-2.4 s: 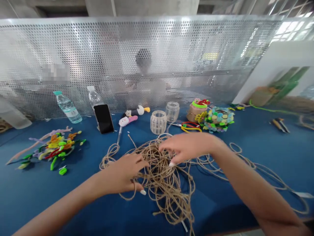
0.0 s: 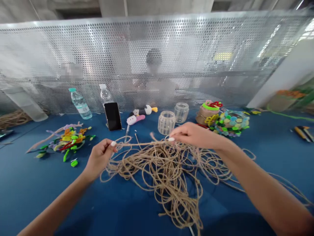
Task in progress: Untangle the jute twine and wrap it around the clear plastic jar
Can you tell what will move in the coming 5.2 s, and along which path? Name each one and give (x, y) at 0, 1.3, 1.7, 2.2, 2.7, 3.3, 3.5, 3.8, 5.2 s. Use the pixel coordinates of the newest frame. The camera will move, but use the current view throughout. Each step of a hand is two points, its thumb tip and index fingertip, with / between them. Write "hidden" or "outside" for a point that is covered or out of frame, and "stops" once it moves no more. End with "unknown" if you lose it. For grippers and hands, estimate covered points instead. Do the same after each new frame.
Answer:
tangled jute twine: (166, 169) (171, 166) (169, 166) (164, 164) (164, 164) (161, 168) (161, 163) (161, 167) (161, 172)
left hand: (114, 140)/(112, 146) (167, 146)/(169, 141) (158, 148)/(160, 127) (156, 145)/(156, 130) (150, 140)/(154, 140) (148, 141)/(152, 142) (142, 136)/(146, 136) (151, 142)/(154, 140) (149, 146)/(151, 146)
right hand: (170, 140)/(173, 148) (209, 124)/(207, 135) (167, 139)/(163, 128) (164, 140)/(160, 141) (162, 141)/(158, 140) (167, 145)/(161, 151) (169, 138)/(162, 139) (162, 142)/(158, 143) (159, 149)/(158, 152)

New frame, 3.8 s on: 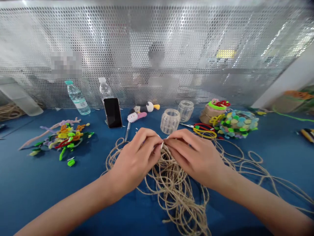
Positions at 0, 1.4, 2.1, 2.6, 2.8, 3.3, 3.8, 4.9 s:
left hand: (159, 146)/(162, 144) (157, 150)/(158, 150) (157, 154)/(167, 146) (158, 152)/(163, 149) (154, 146)/(159, 146) (160, 152)/(164, 152) (153, 147)/(156, 148) (155, 144)/(158, 147)
right hand: (172, 147)/(166, 147) (168, 154)/(165, 157) (169, 149)/(165, 151) (170, 153)/(168, 158) (169, 152)/(167, 157) (169, 152)/(165, 155) (170, 155)/(167, 157) (171, 139)/(169, 137)

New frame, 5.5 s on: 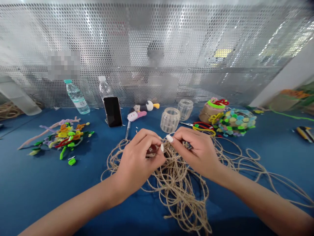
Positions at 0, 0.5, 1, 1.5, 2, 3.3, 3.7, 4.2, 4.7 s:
left hand: (158, 149)/(162, 148) (159, 149)/(164, 144) (155, 146)/(161, 146) (161, 145)/(166, 141) (157, 142)/(159, 144) (159, 145)/(164, 143) (159, 152)/(162, 154) (162, 143)/(164, 147) (159, 142)/(160, 133)
right hand: (172, 138)/(176, 149) (167, 143)/(166, 150) (172, 147)/(169, 151) (176, 143)/(171, 144) (171, 144)/(168, 144) (165, 147)/(165, 147) (166, 154)/(168, 155) (168, 148)/(171, 151) (171, 143)/(173, 146)

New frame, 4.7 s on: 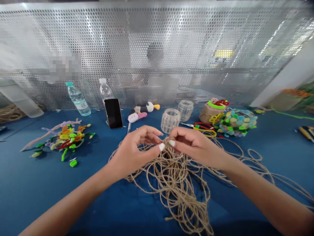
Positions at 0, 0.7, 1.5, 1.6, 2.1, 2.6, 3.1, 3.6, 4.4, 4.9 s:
tangled jute twine: (172, 174) (172, 174) (170, 172) (170, 172) (171, 173) (171, 173) (172, 174) (175, 180) (181, 185) (180, 185)
left hand: (158, 143)/(159, 134) (161, 146)/(166, 141) (155, 139)/(156, 135) (156, 139)/(158, 136) (156, 140)/(160, 143) (161, 143)/(161, 144) (159, 144)/(160, 144) (161, 149)/(160, 140) (166, 135)/(165, 135) (168, 143)/(166, 139)
right hand: (170, 143)/(173, 147) (169, 145)/(164, 145) (173, 137)/(172, 140) (172, 136)/(172, 138) (168, 139)/(164, 135) (170, 145)/(163, 142) (167, 144)/(165, 145) (174, 143)/(171, 147) (174, 139)/(172, 142) (174, 145)/(170, 143)

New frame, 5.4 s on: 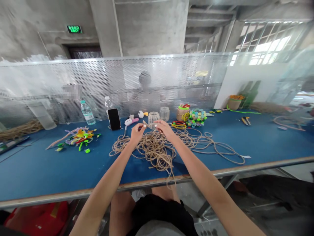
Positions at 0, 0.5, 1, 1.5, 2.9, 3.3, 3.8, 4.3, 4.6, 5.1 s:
left hand: (146, 125)/(146, 124) (148, 126)/(147, 125) (148, 126)/(148, 125) (147, 126)/(146, 124) (149, 127)/(148, 126) (150, 128)/(149, 128) (150, 128)/(150, 127) (151, 131)/(150, 130) (151, 130)/(150, 130) (148, 127)/(147, 126)

